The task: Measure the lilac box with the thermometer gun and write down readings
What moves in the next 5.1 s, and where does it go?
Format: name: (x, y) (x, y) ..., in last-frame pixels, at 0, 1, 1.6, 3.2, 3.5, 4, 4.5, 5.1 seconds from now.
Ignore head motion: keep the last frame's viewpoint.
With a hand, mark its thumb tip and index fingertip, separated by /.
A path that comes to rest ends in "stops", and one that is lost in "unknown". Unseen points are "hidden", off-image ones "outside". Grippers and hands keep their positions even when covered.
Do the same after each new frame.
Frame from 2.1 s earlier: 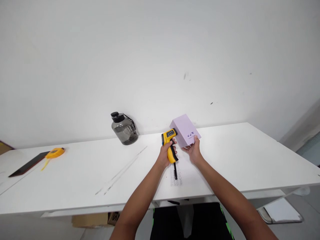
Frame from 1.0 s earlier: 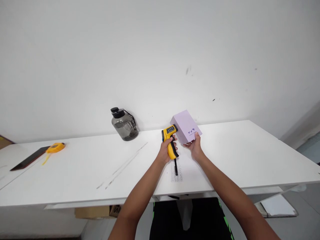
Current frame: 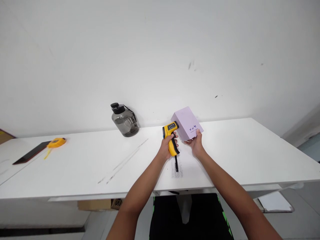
yellow thermometer gun: (170, 134) (170, 134) (170, 134) (163, 133) (161, 129) (164, 132) (169, 137) (171, 135)
left hand: (175, 134)/(175, 133) (175, 134)/(175, 133) (175, 134)/(175, 133) (169, 133)/(167, 134) (164, 134)/(161, 131) (168, 136)/(163, 132) (172, 140)/(164, 131) (174, 142)/(168, 131)

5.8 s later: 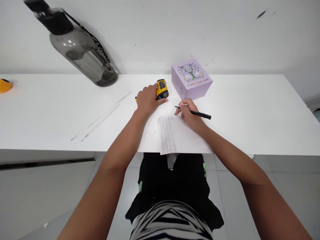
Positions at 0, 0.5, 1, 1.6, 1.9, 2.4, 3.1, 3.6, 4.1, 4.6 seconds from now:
right hand: (180, 104)/(179, 107) (175, 108)/(183, 117) (176, 108)/(183, 117) (177, 109)/(184, 117) stops

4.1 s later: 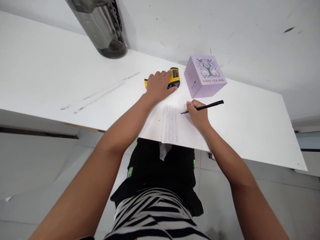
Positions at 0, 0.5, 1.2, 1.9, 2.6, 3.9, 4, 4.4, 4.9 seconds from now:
yellow thermometer gun: (174, 77) (173, 77) (173, 77) (174, 77) (172, 78) (181, 68) (184, 69) (184, 74) (180, 69)
lilac box: (205, 77) (205, 77) (205, 77) (205, 77) (205, 77) (210, 71) (218, 67) (217, 63) (213, 62)
black pen: (202, 107) (203, 107) (203, 108) (203, 108) (193, 111) (183, 112) stops
left hand: (175, 88)/(173, 72) (176, 88)/(172, 72) (176, 88)/(172, 72) (176, 88)/(172, 72) (175, 89)/(167, 78) (182, 83)/(177, 76) (187, 85)/(183, 80) (190, 81)/(191, 82) (181, 69)/(188, 77)
right hand: (188, 102)/(192, 112) (189, 101)/(193, 112) (191, 96)/(189, 109) (192, 96)/(188, 109) (193, 101)/(189, 97) (220, 80)/(227, 78) (233, 80)/(224, 79) (236, 83)/(213, 77) (228, 82)/(211, 78)

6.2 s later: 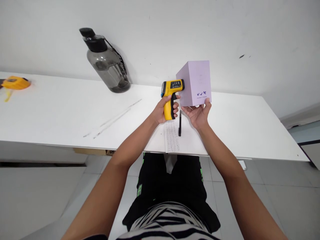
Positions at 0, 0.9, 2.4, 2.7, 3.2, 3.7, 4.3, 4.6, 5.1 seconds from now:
yellow thermometer gun: (171, 93) (172, 92) (166, 99) stops
lilac box: (194, 83) (200, 86) (200, 96) stops
left hand: (172, 93)/(179, 97) (175, 99)/(171, 96) (171, 107)/(163, 99) stops
right hand: (209, 97)/(197, 95) (208, 96)/(215, 92) (167, 173)/(168, 169) (170, 154)/(171, 150) (173, 150)/(172, 144) (172, 150)/(171, 144) (171, 150)/(171, 145) (170, 155)/(172, 149) (182, 114)/(187, 109)

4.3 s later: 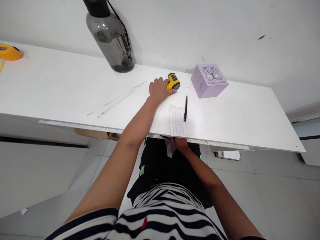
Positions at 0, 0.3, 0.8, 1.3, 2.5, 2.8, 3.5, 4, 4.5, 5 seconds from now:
black pen: (186, 109) (186, 109) (186, 109) (182, 99) (200, 106) stops
right hand: (172, 137)/(173, 131) (171, 141)/(174, 135) (189, 99)/(193, 94) (189, 96)/(188, 93) (186, 101)/(187, 109) stops

